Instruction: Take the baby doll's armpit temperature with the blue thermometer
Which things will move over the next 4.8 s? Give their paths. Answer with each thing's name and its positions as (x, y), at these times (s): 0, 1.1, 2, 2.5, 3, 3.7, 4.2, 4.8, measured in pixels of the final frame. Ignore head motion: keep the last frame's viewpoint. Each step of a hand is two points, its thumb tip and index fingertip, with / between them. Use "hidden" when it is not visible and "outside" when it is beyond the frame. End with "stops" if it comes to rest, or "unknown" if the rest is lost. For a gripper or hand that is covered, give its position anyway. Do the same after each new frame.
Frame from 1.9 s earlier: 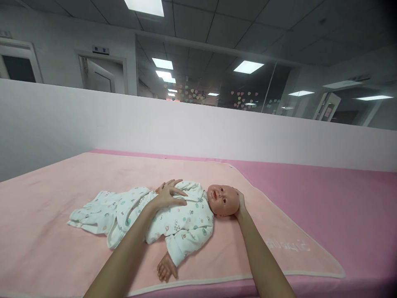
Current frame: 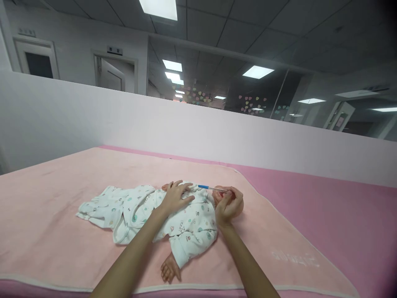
glass thermometer with blue end: (212, 189) (194, 189) (197, 188) (196, 187) (196, 188) (243, 229) (241, 245) hidden
left hand: (194, 196)/(194, 186) (180, 178)/(184, 183) (184, 184)/(186, 186) (184, 184)/(186, 183) (183, 184)/(186, 183) (181, 182)/(186, 180) (198, 197)/(201, 195) (203, 197)/(205, 197)
right hand: (228, 193)/(229, 188) (206, 189)/(209, 188) (208, 190)/(210, 188) (208, 190)/(209, 188) (208, 191)/(209, 188) (264, 242)/(265, 238) (247, 263)/(243, 258) (221, 223)/(214, 218)

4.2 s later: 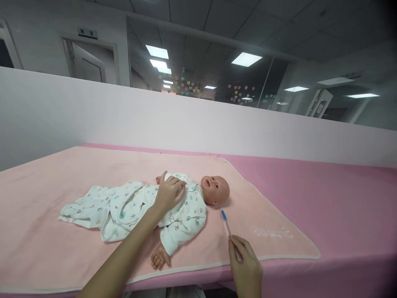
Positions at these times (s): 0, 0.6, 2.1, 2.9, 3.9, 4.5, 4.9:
right hand: (233, 243)/(229, 239) (209, 210)/(202, 207) (192, 187)/(186, 183) (195, 193)/(187, 188) (196, 190)/(190, 188) (194, 193)/(187, 188) (195, 193)/(188, 188)

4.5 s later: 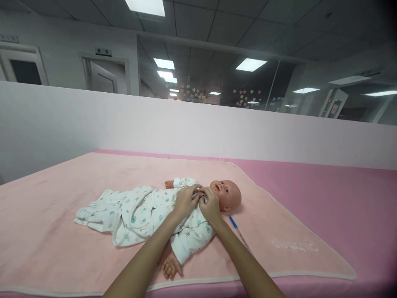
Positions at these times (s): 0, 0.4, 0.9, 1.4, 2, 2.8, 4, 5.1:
left hand: (198, 195)/(202, 188) (198, 195)/(203, 189) (198, 195)/(202, 189) (198, 194)/(201, 190) (198, 194)/(201, 191) (199, 194)/(202, 194) (196, 193)/(200, 192) (187, 200)/(191, 191)
right hand: (203, 198)/(196, 193) (204, 198)/(196, 193) (204, 198)/(196, 192) (204, 198)/(197, 188) (204, 199)/(197, 187) (204, 199)/(196, 190) (205, 197)/(198, 192) (196, 195)/(192, 196)

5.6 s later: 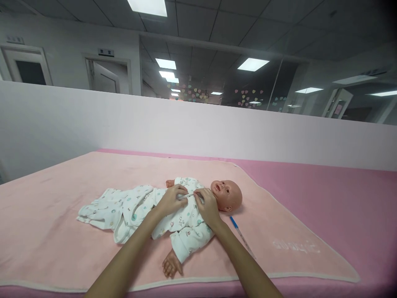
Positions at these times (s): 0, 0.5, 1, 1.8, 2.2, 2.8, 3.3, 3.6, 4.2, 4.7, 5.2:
left hand: (187, 199)/(191, 198) (183, 200)/(190, 196) (184, 199)/(190, 195) (186, 199)/(195, 196) (186, 199)/(193, 190) (186, 200)/(193, 191) (188, 199)/(193, 194) (190, 199)/(193, 193) (190, 198)/(192, 196) (190, 194)/(193, 192) (188, 194)/(191, 189)

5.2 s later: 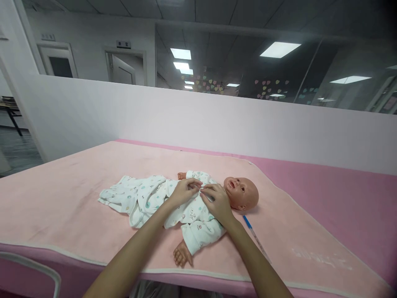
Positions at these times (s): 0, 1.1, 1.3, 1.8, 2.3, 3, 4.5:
left hand: (200, 188)/(204, 184) (199, 197)/(202, 189) (184, 199)/(188, 192) (183, 195)/(187, 193) (184, 194)/(187, 193) (182, 191)/(187, 194) (179, 193)/(186, 193)
right hand: (203, 193)/(200, 192) (204, 196)/(200, 193) (203, 196)/(200, 192) (188, 191)/(188, 193) (189, 190)/(188, 191) (189, 191)/(189, 194) (188, 195)/(185, 194)

